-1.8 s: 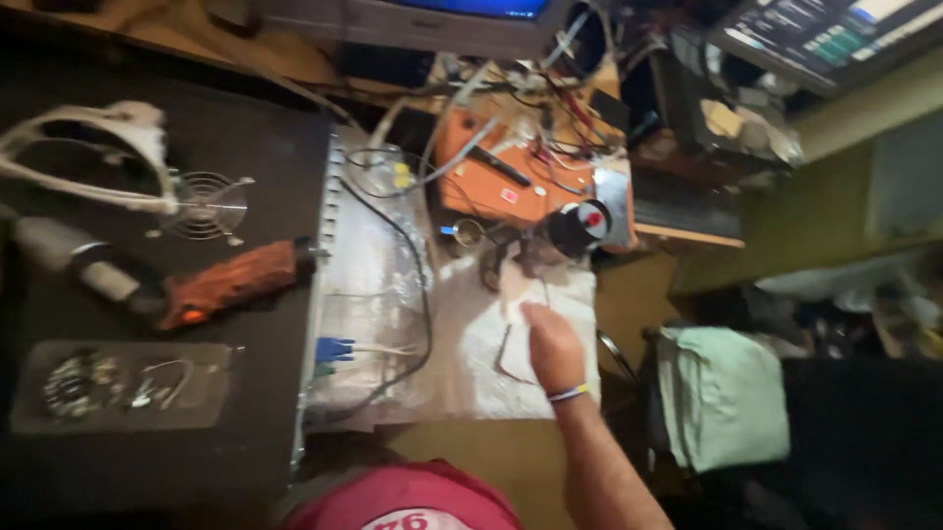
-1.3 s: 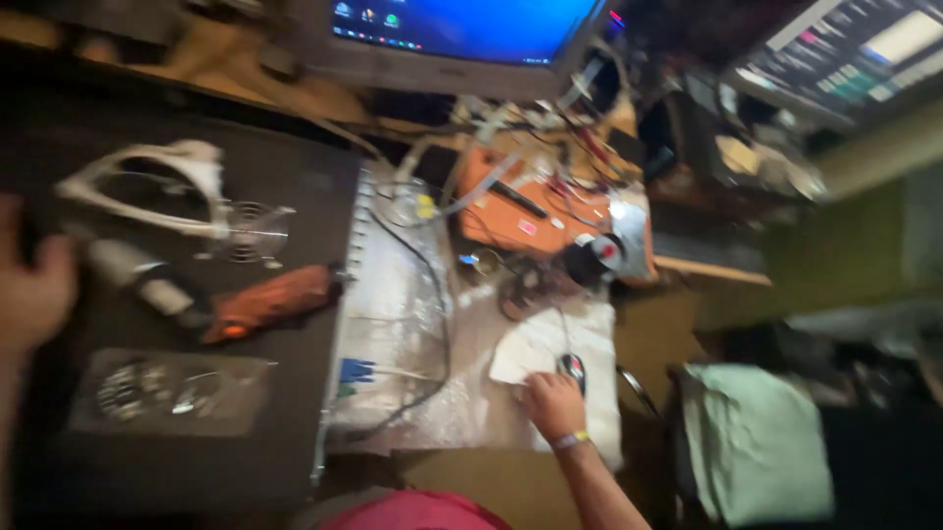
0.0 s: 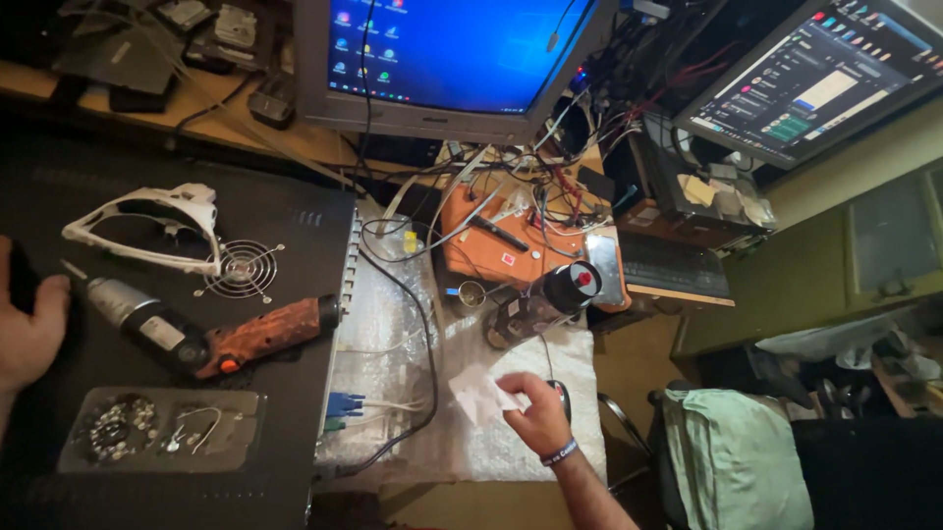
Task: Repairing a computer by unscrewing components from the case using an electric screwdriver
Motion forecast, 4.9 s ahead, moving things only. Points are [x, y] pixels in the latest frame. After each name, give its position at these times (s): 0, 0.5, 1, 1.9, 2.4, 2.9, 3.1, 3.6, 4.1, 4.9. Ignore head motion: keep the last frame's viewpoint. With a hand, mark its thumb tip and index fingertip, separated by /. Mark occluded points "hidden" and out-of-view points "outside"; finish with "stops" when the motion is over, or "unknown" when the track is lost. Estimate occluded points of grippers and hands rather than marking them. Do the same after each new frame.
white paper tissue: [482, 395] [497, 179] stops
black wired computer mouse: [556, 403] [556, 403] [549, 400] [496, 405] [498, 408] [495, 403] [495, 401] [496, 397] [496, 398] [503, 404]
right hand: [515, 411]/[502, 391] [504, 219]/[497, 210] [526, 399]/[576, 375] [482, 408]/[495, 389] [485, 410]/[498, 392] [482, 409]/[496, 389] [481, 407]/[496, 387] [483, 400]/[498, 386] [482, 396]/[492, 387] [495, 414]/[500, 394]

